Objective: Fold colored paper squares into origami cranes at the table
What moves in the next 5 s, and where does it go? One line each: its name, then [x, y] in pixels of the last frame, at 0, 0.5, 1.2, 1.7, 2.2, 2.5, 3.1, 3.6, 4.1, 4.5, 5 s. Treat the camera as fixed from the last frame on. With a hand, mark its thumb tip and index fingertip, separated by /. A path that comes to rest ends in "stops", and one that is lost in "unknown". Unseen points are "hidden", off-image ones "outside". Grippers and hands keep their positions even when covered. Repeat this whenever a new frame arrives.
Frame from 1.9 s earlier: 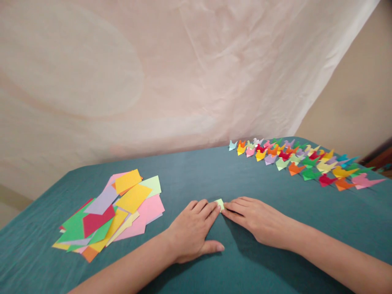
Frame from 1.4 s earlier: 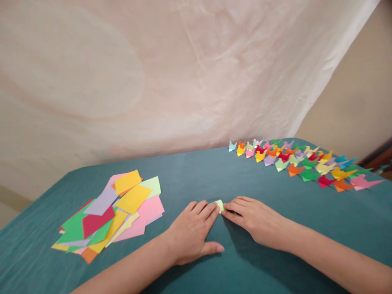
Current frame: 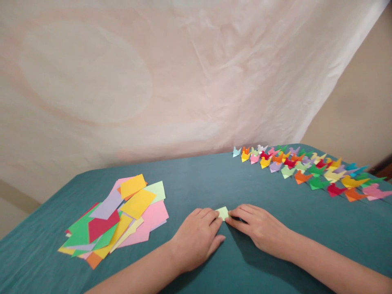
light green folded origami paper: [223, 213] [223, 214] [223, 213] [224, 214] [223, 215] [224, 215] [225, 223] [225, 224] [225, 219] stops
left hand: [225, 240]/[225, 223] [220, 220]/[224, 220] [224, 233]/[223, 225] [226, 237]/[224, 223] [222, 236]/[221, 223] [220, 228]/[219, 223] [217, 218]/[218, 220] [223, 229]/[223, 222] [220, 226]/[223, 223] [221, 227]/[226, 226] [221, 222]/[223, 222]
right hand: [238, 226]/[226, 223] [238, 226]/[225, 222] [238, 226]/[225, 223] [238, 228]/[228, 223] [239, 228]/[229, 224] [247, 220]/[229, 222] [228, 214]/[221, 211] [238, 225]/[227, 226] [235, 223]/[229, 226] [233, 223]/[229, 226] [231, 216]/[233, 221]

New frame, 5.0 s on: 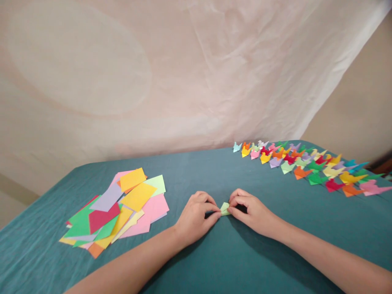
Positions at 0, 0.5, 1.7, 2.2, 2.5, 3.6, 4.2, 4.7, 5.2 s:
left hand: [220, 214]/[223, 215] [221, 213]/[221, 213] [224, 236]/[230, 215] [225, 238]/[230, 215] stops
right hand: [231, 209]/[232, 214] [231, 209]/[232, 213] [232, 208]/[233, 213] [233, 208]/[230, 209] [242, 212]/[228, 211] [239, 216]/[227, 213] [239, 218]/[227, 216] [241, 220]/[228, 216] [241, 221]/[230, 216]

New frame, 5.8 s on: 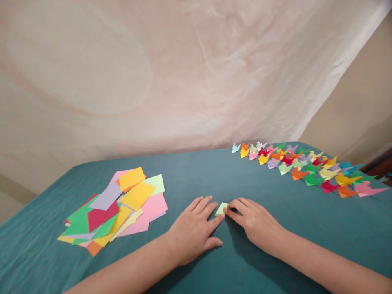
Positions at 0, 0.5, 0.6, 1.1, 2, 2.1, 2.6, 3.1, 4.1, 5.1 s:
left hand: [223, 245]/[226, 217] [226, 243]/[222, 212] [221, 233]/[221, 210] [219, 228]/[223, 216] [211, 236]/[216, 226] [210, 233]/[217, 225] [216, 220]/[218, 216] [216, 219]/[221, 213] [220, 225]/[226, 214] [220, 228]/[220, 224]
right hand: [237, 218]/[225, 212] [237, 218]/[225, 212] [237, 218]/[226, 212] [236, 216]/[225, 212] [235, 217]/[225, 212] [235, 217]/[225, 212] [235, 216]/[225, 212] [233, 216]/[224, 211] [231, 213]/[223, 208] [230, 213]/[226, 214]

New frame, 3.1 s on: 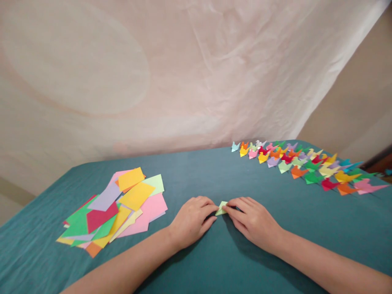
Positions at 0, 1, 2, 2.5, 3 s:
left hand: [215, 219]/[220, 213] [220, 225]/[225, 214] [220, 228]/[220, 224] [227, 214]/[227, 197] [224, 214]/[226, 202]
right hand: [233, 215]/[223, 211] [230, 212]/[222, 208] [230, 213]/[225, 214] [229, 209]/[225, 208] [230, 208]/[228, 202]

